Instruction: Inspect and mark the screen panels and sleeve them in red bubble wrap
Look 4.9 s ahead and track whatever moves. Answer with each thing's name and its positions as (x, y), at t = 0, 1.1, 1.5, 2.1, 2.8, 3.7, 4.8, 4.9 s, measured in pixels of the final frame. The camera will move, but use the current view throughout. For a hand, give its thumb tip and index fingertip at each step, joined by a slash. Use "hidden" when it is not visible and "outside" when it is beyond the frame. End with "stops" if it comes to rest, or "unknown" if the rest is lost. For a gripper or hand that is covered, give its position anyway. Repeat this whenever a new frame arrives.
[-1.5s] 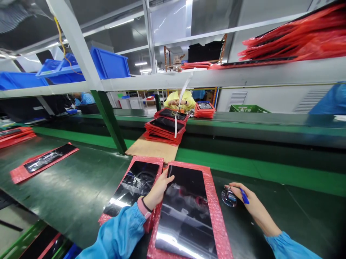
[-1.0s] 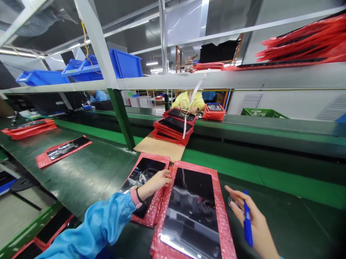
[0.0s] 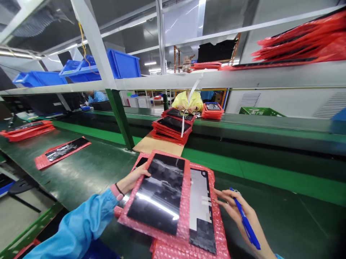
blue pen: (247, 223) (227, 222) (227, 221) (227, 224) (229, 233) (217, 245) (277, 222) (282, 220)
black screen panel: (159, 192) (140, 178) stops
red bubble wrap sleeve: (158, 196) (139, 180) stops
left hand: (151, 177)/(157, 163) (172, 186)/(173, 180) (172, 183)/(171, 177) (173, 185)/(173, 178) (180, 169)/(180, 166) unknown
right hand: (223, 202)/(222, 194) (199, 211)/(210, 222) (200, 210)/(211, 221) (198, 212)/(204, 218) (198, 217)/(203, 224) (193, 223)/(198, 224) unknown

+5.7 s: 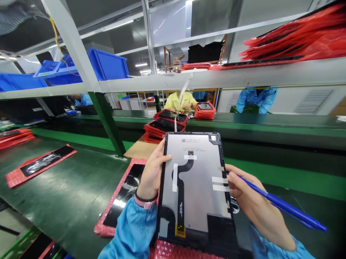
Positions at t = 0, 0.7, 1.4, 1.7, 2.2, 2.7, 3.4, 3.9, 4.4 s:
blue pen: (281, 204) (247, 191) (259, 197) (260, 205) (287, 219) (253, 205) (240, 213) (266, 224) (275, 224)
black screen panel: (195, 191) (182, 176) (198, 167) (203, 166) (222, 163) (192, 157) (184, 155) (179, 167) (182, 176)
left hand: (173, 156)/(170, 136) (170, 152)/(168, 136) (207, 207)/(221, 199) (206, 200)/(215, 208) (171, 150)/(170, 154) (151, 149)/(153, 147) (146, 146)/(147, 146) (143, 147)/(143, 150) (150, 148)/(150, 153)
right hand: (225, 173)/(220, 166) (213, 166)/(212, 157) (227, 178)/(223, 157) (228, 181)/(223, 158) (250, 188)/(251, 165) (225, 183)/(223, 158) (208, 193)/(212, 162) (221, 196)/(216, 186) (221, 189)/(221, 200)

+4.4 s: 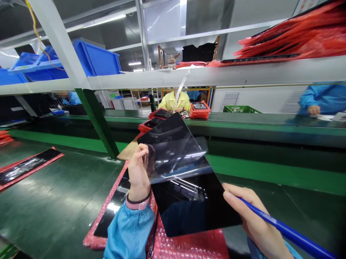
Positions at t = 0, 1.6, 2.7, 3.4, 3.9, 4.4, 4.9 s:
blue pen: (281, 227) (291, 218) (275, 188) (269, 184) (266, 183) (240, 190) (234, 209)
black screen panel: (183, 180) (216, 192) (220, 198) (207, 202) (211, 200) (200, 216) (187, 227)
left hand: (145, 150)/(146, 155) (180, 185)/(155, 159) (203, 202)/(189, 162) (172, 160)/(177, 144) (175, 157)/(179, 144) (162, 171)/(162, 162) (161, 203)/(160, 194)
right hand: (223, 191)/(223, 202) (240, 192)/(249, 206) (242, 170)/(256, 168) unknown

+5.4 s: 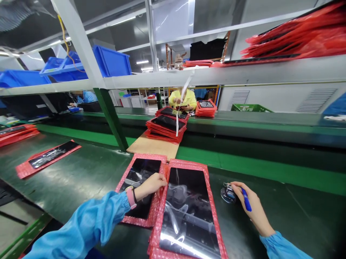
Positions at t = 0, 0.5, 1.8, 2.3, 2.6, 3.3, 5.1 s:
blue pen: (246, 199) (250, 201) (214, 206) (210, 208) (219, 204) (264, 191) (236, 167)
black screen panel: (188, 212) (185, 208) (131, 182) stops
red bubble wrap sleeve: (188, 214) (183, 211) (131, 183) stops
black screen panel: hidden hidden (183, 203) (183, 203) (185, 200) (193, 172) (198, 148)
left hand: (168, 185)/(165, 186) (174, 188)/(171, 174) (165, 193)/(167, 186) (164, 191)/(165, 181) (172, 185)/(171, 178) (179, 159)/(178, 148) (181, 163)/(190, 158)
right hand: (232, 185)/(231, 185) (235, 186)/(236, 181) (189, 202)/(199, 213) (190, 206)/(200, 214) (194, 196)/(202, 207) (236, 163)/(227, 163) (225, 157)/(214, 148)

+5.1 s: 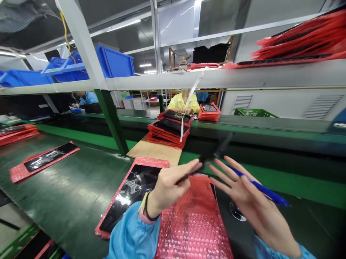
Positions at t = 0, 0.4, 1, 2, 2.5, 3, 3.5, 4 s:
blue pen: (257, 186) (273, 201) (307, 222) (243, 200) (230, 189) (258, 217) (293, 237) (325, 254)
black screen panel: (208, 158) (216, 176) (244, 175) (190, 152) (186, 150) (190, 157) (191, 171) (186, 178)
left hand: (189, 175)/(199, 170) (219, 218)/(234, 209) (185, 159)/(183, 163) (152, 156)/(155, 156) (156, 167)/(159, 167) (146, 149)/(148, 148) (147, 152)/(148, 151) (145, 152)/(145, 158)
right hand: (242, 171)/(226, 159) (259, 188)/(222, 176) (292, 211)/(236, 192) (217, 187)/(226, 159) (209, 181)/(221, 158) (219, 196)/(220, 171) (233, 192)/(237, 207) (245, 196)/(236, 221)

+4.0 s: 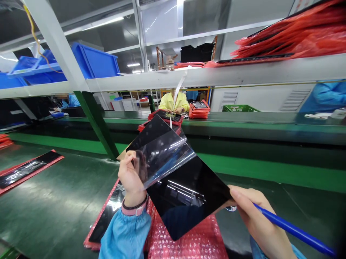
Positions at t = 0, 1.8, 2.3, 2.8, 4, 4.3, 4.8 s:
blue pen: (292, 231) (276, 222) (272, 200) (261, 182) (256, 176) (255, 175) (240, 180)
black screen panel: (174, 176) (196, 199) (209, 203) (209, 197) (203, 201) (208, 202) (207, 211)
left hand: (132, 155)/(133, 161) (166, 182)/(178, 188) (183, 193)/(149, 157) (195, 205)/(175, 166) (170, 164)/(174, 152) (173, 162)/(174, 151) (171, 165)/(173, 155)
right hand: (228, 188)/(221, 213) (227, 209)/(231, 206) (237, 186)/(260, 185) (232, 176)/(250, 167) unknown

